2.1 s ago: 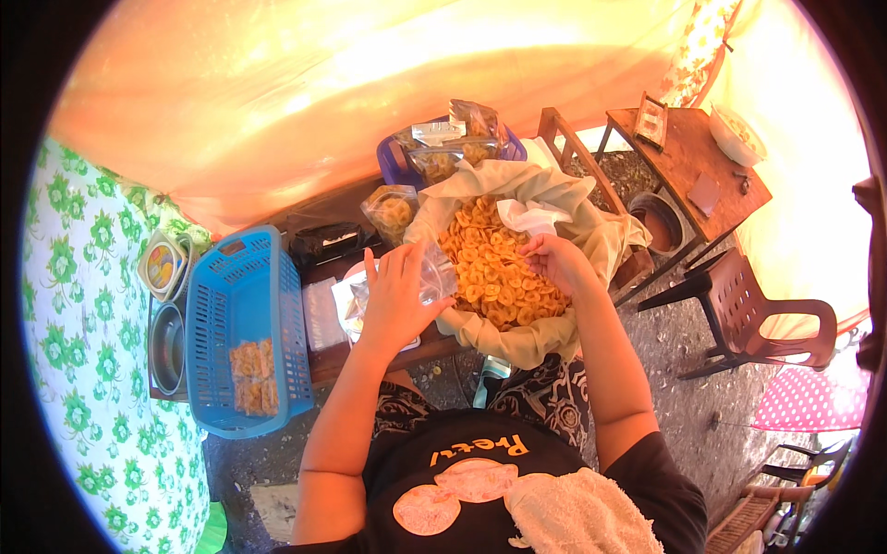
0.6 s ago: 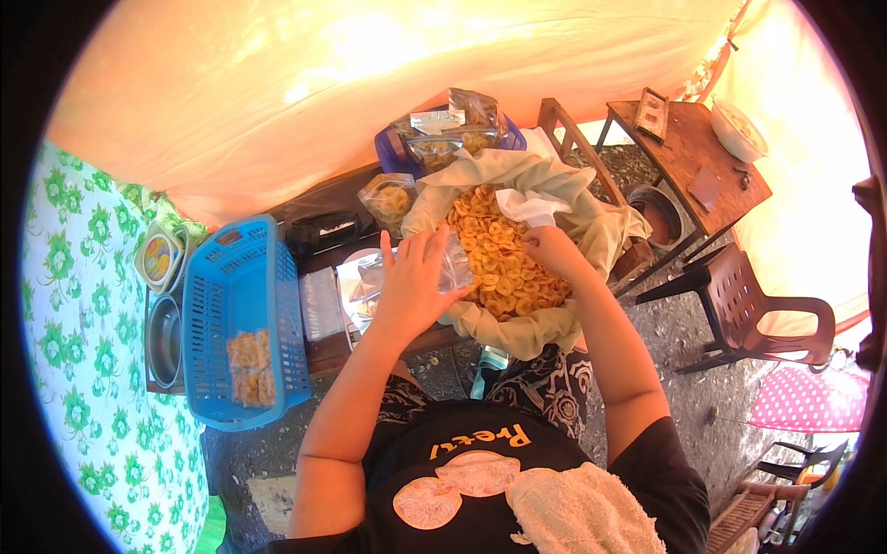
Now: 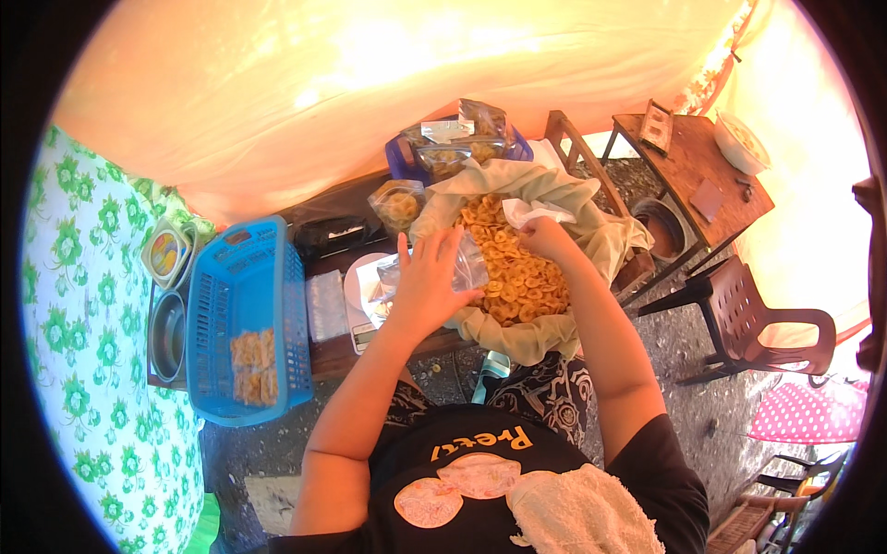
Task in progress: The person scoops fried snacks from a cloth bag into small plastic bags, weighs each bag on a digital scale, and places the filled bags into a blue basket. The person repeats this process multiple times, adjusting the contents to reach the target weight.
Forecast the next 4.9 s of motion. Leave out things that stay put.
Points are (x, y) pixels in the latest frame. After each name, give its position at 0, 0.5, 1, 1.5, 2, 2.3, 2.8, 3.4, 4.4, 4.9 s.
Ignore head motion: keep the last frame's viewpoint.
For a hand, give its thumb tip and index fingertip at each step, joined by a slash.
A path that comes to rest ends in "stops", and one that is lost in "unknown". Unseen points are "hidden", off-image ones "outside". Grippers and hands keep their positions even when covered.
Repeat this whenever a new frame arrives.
clear and silver foil pouch: (430, 271) (432, 268) (430, 265) (415, 261) (404, 269) (416, 282) (422, 272) (442, 279) (425, 280) (439, 277)
left hand: (478, 294)/(459, 226) (480, 287)/(461, 220) (477, 284)/(454, 217) (468, 275)/(438, 209) (454, 284)/(423, 221) (462, 299)/(438, 237) (468, 287)/(439, 222) (490, 296)/(467, 230) (472, 299)/(448, 234) (485, 295)/(459, 230)
right hand: (517, 243)/(524, 243) (519, 229)/(526, 226) (519, 244)/(520, 233) (484, 216)/(483, 207) (508, 248)/(505, 246) (516, 245)/(510, 243) (508, 289)/(514, 275) (497, 246)/(497, 242) (506, 290)/(504, 280) (476, 249)/(474, 239)

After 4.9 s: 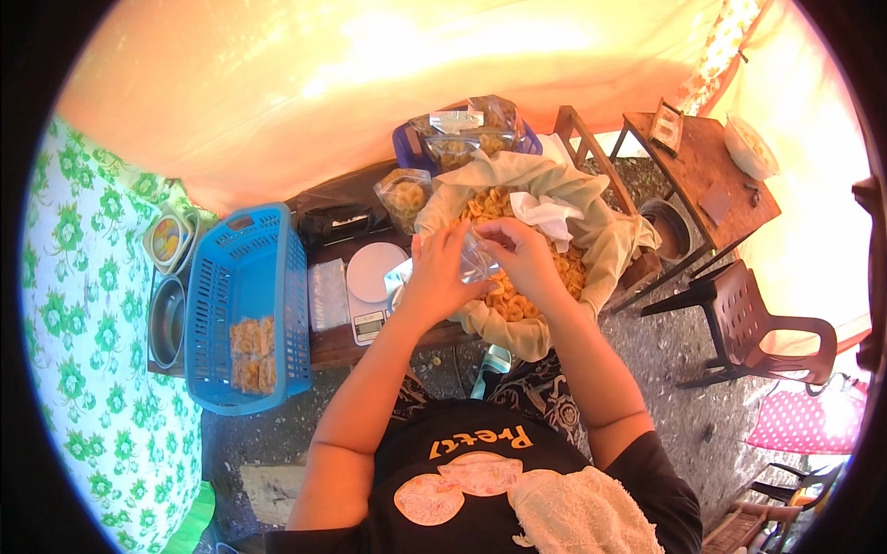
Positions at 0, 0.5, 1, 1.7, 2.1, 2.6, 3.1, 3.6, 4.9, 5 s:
clear and silver foil pouch: (443, 269) (438, 262) (426, 264) (411, 266) (425, 270) (418, 259) (419, 265) (429, 263) (426, 261) (420, 259)
right hand: (483, 241)/(481, 231) (513, 287)/(512, 280) (505, 234)/(506, 236) (495, 259)/(494, 247) (513, 243)/(520, 241) (498, 258)/(505, 253) (490, 265)/(490, 250) (473, 237)/(476, 230) (470, 226)/(473, 220) (479, 229)/(482, 218)

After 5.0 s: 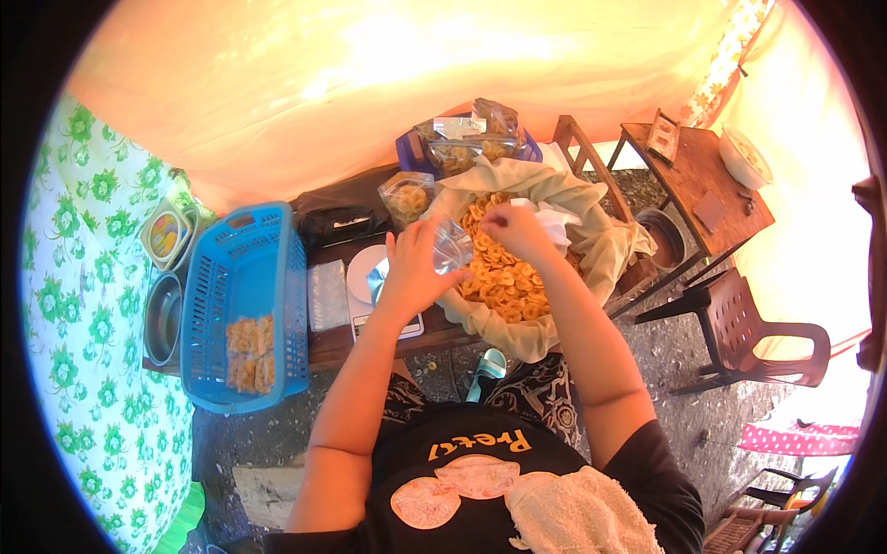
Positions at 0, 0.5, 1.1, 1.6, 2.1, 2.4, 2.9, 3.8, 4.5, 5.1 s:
clear and silver foil pouch: (423, 260) (411, 259) (419, 266) (420, 276) (424, 277) (429, 278) (436, 272) (449, 274) (442, 271) (436, 268)
left hand: (467, 275)/(437, 213) (451, 273)/(419, 214) (462, 283)/(433, 220) (466, 293)/(438, 230) (468, 296)/(443, 232) (473, 299)/(449, 234) (480, 289)/(454, 226) (498, 295)/(477, 229) unknown
right hand: (480, 233)/(483, 222) (521, 275)/(517, 267) (533, 255)/(529, 247) (521, 283)/(519, 274) (518, 297)/(521, 289) (502, 282)/(504, 275) (497, 237)/(494, 231) (517, 238)/(516, 233) (542, 247)/(541, 247) (540, 272)/(546, 256)

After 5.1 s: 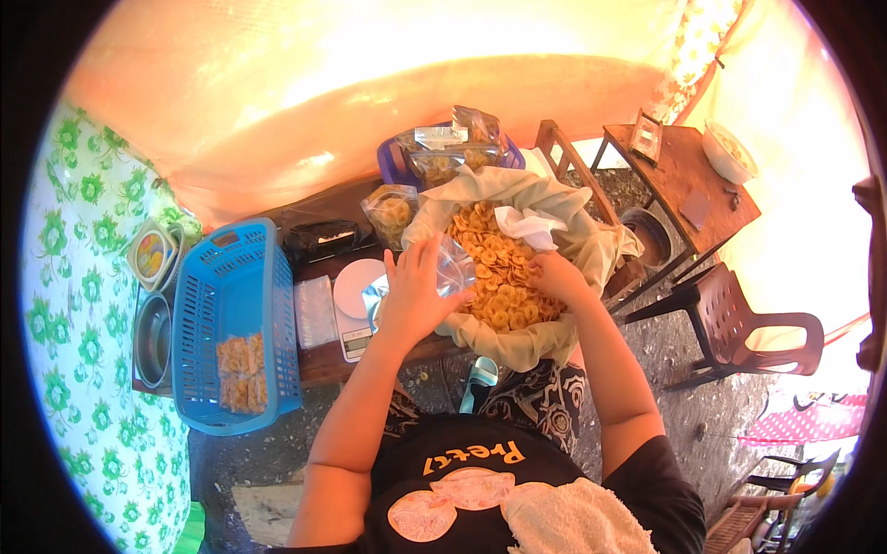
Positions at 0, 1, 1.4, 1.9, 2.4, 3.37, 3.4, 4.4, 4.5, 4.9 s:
right hand: (527, 278)/(532, 263) (539, 257)/(540, 257) (531, 253)/(522, 248) (539, 241)/(538, 240) (518, 239)/(512, 229) (524, 266)/(517, 259) (525, 260)/(517, 254) (517, 243)/(517, 232) (502, 270)/(497, 263) (489, 283)/(495, 280)

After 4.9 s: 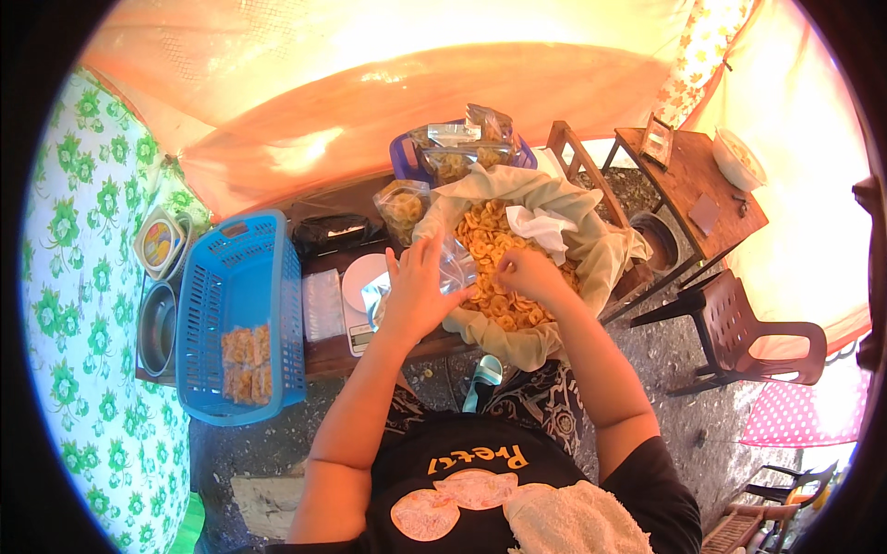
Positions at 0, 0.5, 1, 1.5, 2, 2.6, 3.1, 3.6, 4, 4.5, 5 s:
clear and silver foil pouch: (423, 280) (439, 276) (441, 282) (440, 284) (440, 287) (439, 291) (437, 289) stops
left hand: (469, 294)/(439, 232) (482, 294)/(452, 230) (484, 299)/(457, 235) (482, 302)/(456, 238) unknown
right hand: (499, 281)/(505, 278) (510, 244)/(511, 236) (535, 315)/(536, 305) (536, 277)/(537, 277) (540, 266)/(533, 260) (545, 271)/(537, 256) (542, 255)/(537, 248) (540, 262)/(535, 252) (544, 266)/(537, 251) (549, 258)/(541, 257) (544, 265)/(537, 261)

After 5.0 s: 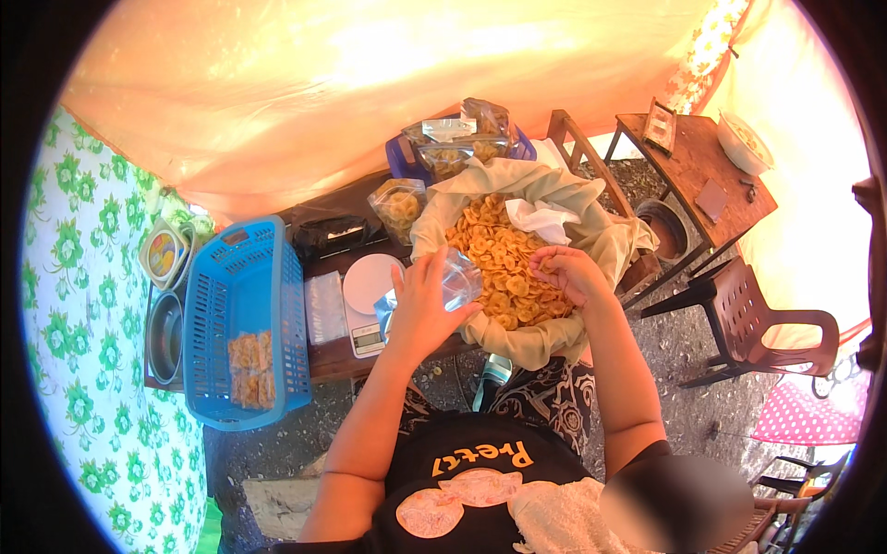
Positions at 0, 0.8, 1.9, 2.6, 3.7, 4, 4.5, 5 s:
clear and silver foil pouch: (430, 291) (437, 275) (431, 284) (428, 286) (436, 295) (438, 283) (415, 271) (416, 275)
left hand: (474, 308)/(442, 247) (482, 289)/(448, 229) (478, 296)/(442, 237) (472, 298)/(439, 239) (482, 311)/(455, 247) (480, 300)/(445, 238) (457, 284)/(413, 229) (456, 289)/(414, 233)
right hand: (547, 260)/(539, 256) (518, 284)/(517, 266) (511, 276)/(509, 271) (530, 248)/(530, 241) (519, 287)/(524, 277) (469, 259)/(471, 247) (518, 261)/(517, 254) (518, 248)/(512, 243)

